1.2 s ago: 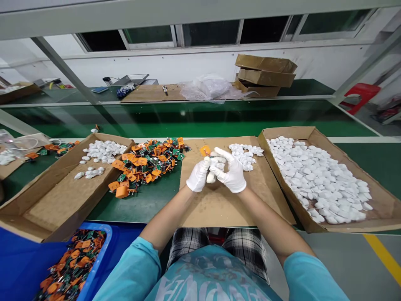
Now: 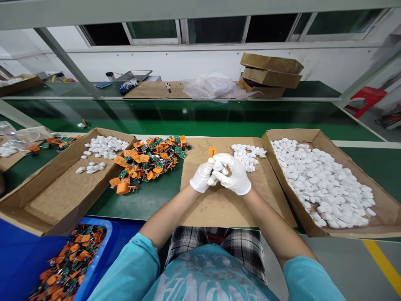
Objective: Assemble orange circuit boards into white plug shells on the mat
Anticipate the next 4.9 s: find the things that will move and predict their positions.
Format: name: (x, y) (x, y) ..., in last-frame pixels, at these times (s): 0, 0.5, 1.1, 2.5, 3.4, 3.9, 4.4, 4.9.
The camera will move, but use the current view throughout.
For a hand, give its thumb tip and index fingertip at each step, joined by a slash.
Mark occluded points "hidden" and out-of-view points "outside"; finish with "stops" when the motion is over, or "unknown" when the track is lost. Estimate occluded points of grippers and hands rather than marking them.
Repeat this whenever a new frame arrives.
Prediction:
orange circuit board: (212, 152) (207, 152) (208, 155) (215, 153) (201, 160) (205, 156) (212, 153) (213, 152)
white plug shell: (217, 166) (216, 162) (216, 160) (217, 166) (215, 159) (218, 162) (216, 167) (216, 165)
left hand: (211, 155)/(221, 175) (210, 156)/(216, 169) (215, 158)/(222, 152) unknown
right hand: (211, 173)/(209, 161) (222, 162)/(215, 156) (217, 164)/(214, 155) (212, 169)/(210, 159) (218, 163)/(217, 154) (214, 168)/(211, 156) (214, 169)/(214, 164) (215, 165)/(213, 164)

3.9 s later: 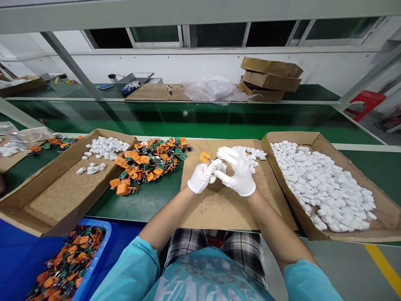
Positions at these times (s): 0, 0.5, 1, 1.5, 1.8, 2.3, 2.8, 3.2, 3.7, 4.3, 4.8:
orange circuit board: (206, 158) (212, 155) (213, 154) (206, 154) (207, 156) (209, 159) (211, 161) (204, 158) (202, 159) (209, 159) (199, 148)
white plug shell: (218, 164) (216, 168) (216, 167) (217, 162) (217, 164) (217, 164) (217, 164) (217, 163) (217, 166) (217, 169) (202, 159)
left hand: (219, 160)/(212, 175) (213, 157)/(216, 174) (214, 154)/(212, 176) (213, 157)/(215, 172) (212, 156)/(211, 174) (214, 159)/(214, 176) (215, 162)/(215, 176) (215, 159)/(212, 174) (219, 158)/(213, 170) (214, 158)/(215, 176) (200, 148)/(206, 165)
right hand: (214, 170)/(212, 158) (215, 170)/(214, 166) (215, 167)/(213, 166) (215, 166)/(216, 156) (213, 169)/(211, 158) (213, 167)/(215, 162) (212, 169)/(212, 160) (213, 168)/(212, 156) (213, 168)/(209, 156) (212, 172)/(209, 161) (201, 163)/(196, 156)

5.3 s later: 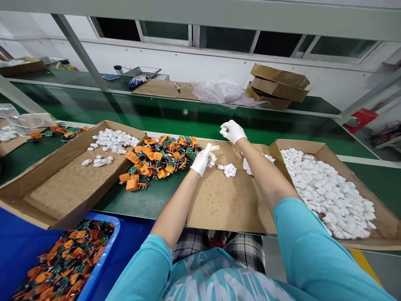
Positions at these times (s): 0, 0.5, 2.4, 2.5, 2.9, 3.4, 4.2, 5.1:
orange circuit board: (216, 139) (206, 129) stops
white plug shell: (214, 147) (203, 132) stops
left hand: (210, 140)/(219, 147) (209, 142)/(213, 146) (224, 165)/(223, 162) (220, 162)/(220, 158) (205, 153)/(207, 141) (204, 154)/(205, 154) (234, 154)/(228, 161) (243, 163)/(234, 158)
right hand: (223, 133)/(221, 129) (222, 149)/(222, 146) (265, 162)/(265, 162) (264, 159)/(265, 160) (246, 150)/(243, 146) (236, 161)/(233, 159) (235, 166)/(230, 163) (242, 164)/(240, 159)

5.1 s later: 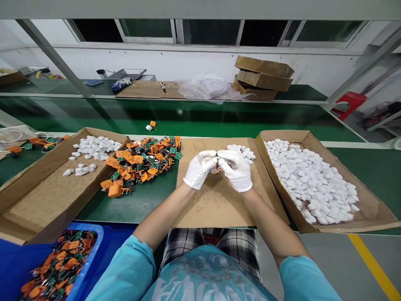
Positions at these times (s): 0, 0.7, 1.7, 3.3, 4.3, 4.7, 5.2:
orange circuit board: (216, 170) (214, 172) (199, 158) (209, 156) (200, 160) (209, 152) (212, 156)
white plug shell: (218, 159) (218, 159) (212, 167) (216, 166) stops
left hand: (217, 159)/(212, 154) (217, 155)/(217, 161) (210, 157)/(210, 170) (218, 160)/(210, 177) (223, 161)/(212, 175) (213, 156)/(216, 179) (215, 158)/(214, 179)
right hand: (219, 160)/(217, 155) (219, 163)/(212, 155) (209, 167)/(208, 161) (209, 175)/(206, 164) (213, 168)/(212, 154) (211, 173)/(210, 160) (212, 166)/(215, 163)

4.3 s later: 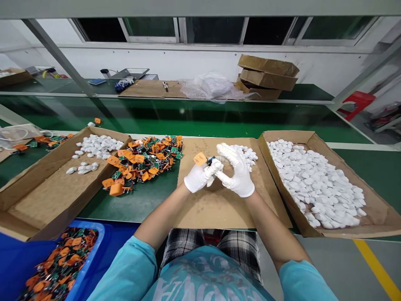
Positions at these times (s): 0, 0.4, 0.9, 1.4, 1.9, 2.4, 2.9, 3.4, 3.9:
orange circuit board: (201, 160) (210, 152) (214, 156) (199, 156) (200, 159) (207, 156) (202, 159) (198, 166) (207, 153)
left hand: (225, 162)/(214, 176) (214, 157)/(217, 179) (216, 158)/(215, 180) (207, 158)/(214, 178) (214, 159)/(214, 174) unknown
right hand: (215, 169)/(213, 154) (212, 174)/(211, 160) (214, 167)/(216, 164) (214, 170)/(213, 157) (211, 171)/(209, 155) (209, 173)/(207, 161) (217, 168)/(210, 164) (218, 165)/(214, 157) (211, 170)/(211, 162)

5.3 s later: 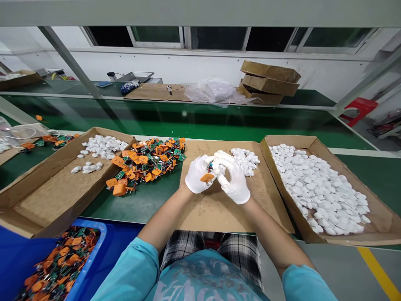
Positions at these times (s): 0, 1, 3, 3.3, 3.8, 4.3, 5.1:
orange circuit board: (207, 176) (207, 164) (201, 130) stops
white plug shell: (216, 166) hidden (204, 134) stops
right hand: (215, 170)/(211, 161) (224, 165)/(214, 169) (222, 138)/(220, 135) (222, 171)/(217, 166) (219, 167)/(217, 162) (220, 168)/(215, 162) (245, 157)/(247, 156)

